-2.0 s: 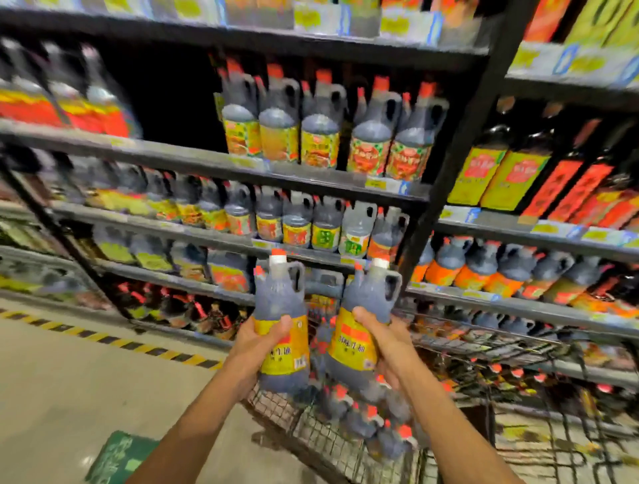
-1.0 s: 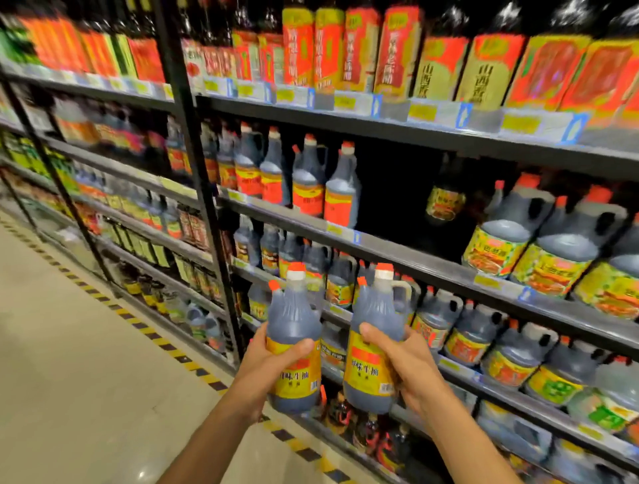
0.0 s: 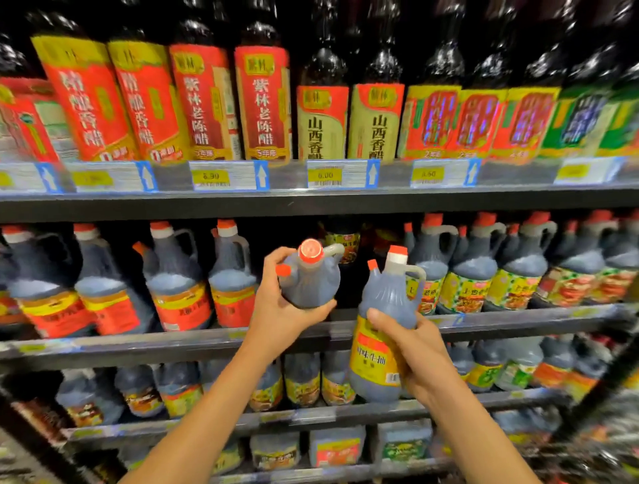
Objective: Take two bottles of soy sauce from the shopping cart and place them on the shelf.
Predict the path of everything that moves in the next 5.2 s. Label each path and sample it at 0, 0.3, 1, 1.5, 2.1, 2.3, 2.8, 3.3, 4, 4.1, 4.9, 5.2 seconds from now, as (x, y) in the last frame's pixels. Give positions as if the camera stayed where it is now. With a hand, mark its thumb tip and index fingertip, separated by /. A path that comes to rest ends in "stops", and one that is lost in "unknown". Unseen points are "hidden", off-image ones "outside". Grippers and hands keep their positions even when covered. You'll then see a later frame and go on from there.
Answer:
yellow-label soy sauce bottle: (383, 329) (383, 326) (376, 313) (372, 274) (361, 273) (361, 272) (357, 275) (357, 275) (357, 275) (357, 275) hidden hidden
left hand: (333, 304)/(298, 257) (335, 293)/(300, 265) (327, 313)/(298, 299) (309, 338)/(284, 337) (309, 339)/(284, 340) (310, 339)/(285, 340) (299, 345)/(286, 324) outside outside outside outside outside
right hand: (370, 320)/(374, 308) (368, 316)/(374, 305) (352, 322)/(376, 288) (347, 295)/(376, 251) (339, 279)/(369, 266) (339, 283)/(368, 270) (379, 324)/(378, 299) outside/(448, 469) outside outside outside outside

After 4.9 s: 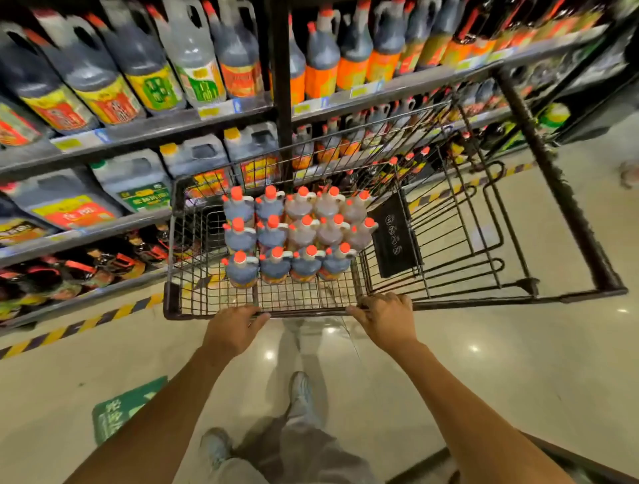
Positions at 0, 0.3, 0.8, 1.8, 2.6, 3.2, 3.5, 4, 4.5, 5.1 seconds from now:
black wire shopping cart: (364, 225) (364, 220) (347, 228) (257, 262) (155, 290) (75, 320) (23, 333) outside outside outside
orange-label soy sauce bottle: (242, 269) (238, 272) (211, 294) (81, 378) outside outside outside outside outside outside
orange-label soy sauce bottle: (275, 265) (273, 267) (249, 286) (140, 352) (26, 383) outside outside outside outside outside
orange-label soy sauce bottle: (306, 263) (304, 264) (284, 282) (180, 340) (71, 368) outside outside outside outside outside
orange-label soy sauce bottle: (336, 260) (334, 262) (316, 278) (220, 326) (116, 353) (43, 376) (1, 390) outside outside outside
left hand: (269, 312)/(260, 315) (263, 313)/(253, 314) (231, 341)/(221, 340) (81, 445)/(83, 446) outside outside outside outside outside outside
right hand: (349, 306)/(362, 308) (345, 309)/(357, 312) (316, 333)/(332, 335) (170, 420)/(201, 420) (3, 469)/(47, 469) outside outside outside outside outside

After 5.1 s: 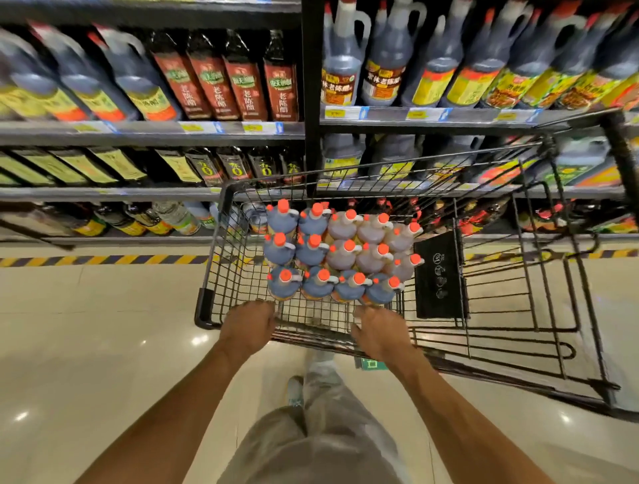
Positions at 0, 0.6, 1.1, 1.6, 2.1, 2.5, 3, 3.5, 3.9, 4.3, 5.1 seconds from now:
orange-label soy sauce bottle: (284, 283) (278, 272) (266, 268) (258, 266) (261, 272) (259, 270) (247, 262) (161, 220) outside outside outside
orange-label soy sauce bottle: (318, 283) (318, 283) (318, 283) (318, 283) (316, 281) (315, 282) (310, 268) (275, 195) (120, 155) outside outside
left hand: (273, 316)/(272, 316) (267, 304)/(259, 289) (275, 304)/(265, 273) (274, 288)/(262, 272) (272, 293)/(263, 278) (274, 286)/(261, 278) (267, 274)/(254, 265) (180, 207)/(178, 200) outside outside outside
right hand: (351, 323)/(357, 314) (288, 284)/(286, 275) (273, 251)/(280, 259) (305, 291)/(303, 292) (307, 301)/(326, 278) (302, 297)/(321, 275) (297, 270)/(311, 260) (246, 184)/(256, 167) (48, 139)/(79, 121) outside outside

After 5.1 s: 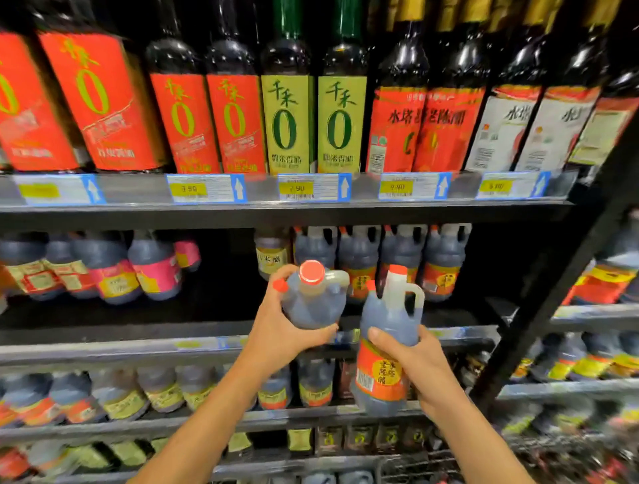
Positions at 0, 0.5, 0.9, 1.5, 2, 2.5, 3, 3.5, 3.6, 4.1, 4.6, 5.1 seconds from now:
orange-label soy sauce bottle: (313, 297) (316, 288) stops
orange-label soy sauce bottle: (386, 344) (384, 342) (382, 347) (385, 295) (374, 285) stops
left hand: (334, 326)/(306, 274) (333, 306)/(313, 288) (329, 306)/(308, 286) (328, 310)/(302, 293) (306, 352)/(282, 334) (306, 350)/(284, 332) (302, 349)/(290, 331) (324, 479)/(318, 467) outside outside outside outside
right hand: (370, 336)/(380, 321) (368, 333)/(377, 319) (366, 340)/(379, 323) (359, 309)/(392, 272) (347, 295)/(382, 269) (343, 286)/(385, 278) (365, 325)/(384, 300) (419, 461)/(424, 444) outside outside outside outside

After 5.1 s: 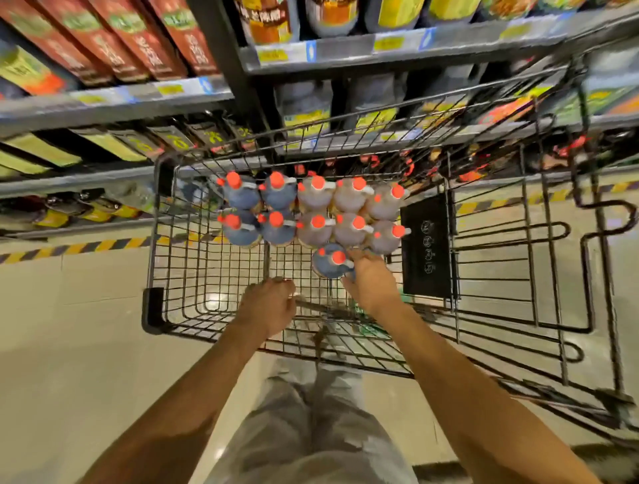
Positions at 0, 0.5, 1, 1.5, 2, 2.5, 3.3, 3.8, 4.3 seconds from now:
orange-label soy sauce bottle: (332, 260) (328, 260) (310, 276) (301, 278) (298, 273) (283, 275) outside outside hidden
orange-label soy sauce bottle: (368, 267) (368, 267) (368, 267) (368, 267) (366, 267) (364, 272) (169, 243) outside outside
left hand: (294, 298)/(293, 296) (307, 305)/(299, 282) (318, 302)/(302, 268) (313, 299)/(299, 273) (315, 290)/(293, 270) (301, 295)/(280, 272) outside/(2, 256) outside outside
right hand: (345, 279)/(348, 255) (332, 264)/(335, 255) (330, 248)/(324, 244) (352, 301)/(363, 303) (349, 288)/(369, 270) (353, 282)/(359, 265) (137, 222)/(156, 198) outside outside

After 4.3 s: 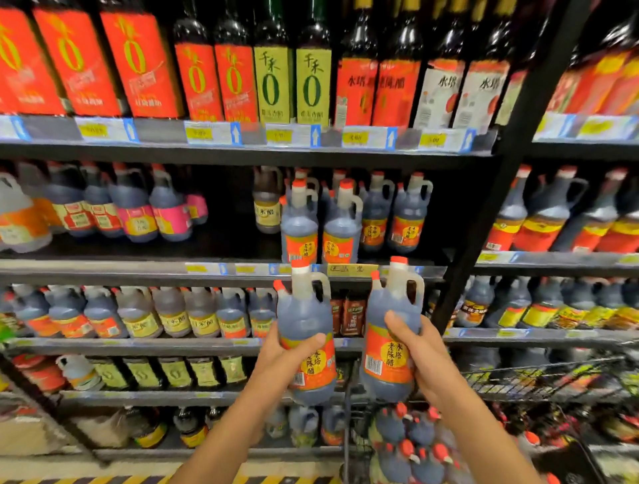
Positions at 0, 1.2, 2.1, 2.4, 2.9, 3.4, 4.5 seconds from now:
orange-label soy sauce bottle: (307, 337) (415, 224) (423, 222) stops
orange-label soy sauce bottle: (390, 334) (449, 288) (437, 292) (425, 284) (398, 223) (385, 219) (379, 224)
left hand: (327, 338)/(303, 313) (431, 241)/(400, 231) (426, 244)/(403, 236) (385, 267)/(385, 252) (327, 279)/(323, 266) stops
right hand: (386, 318)/(385, 307) (442, 282)/(452, 279) (426, 286)/(440, 282) (417, 279)/(432, 274) (380, 232)/(405, 212) (365, 224)/(395, 209) (367, 232)/(399, 220)

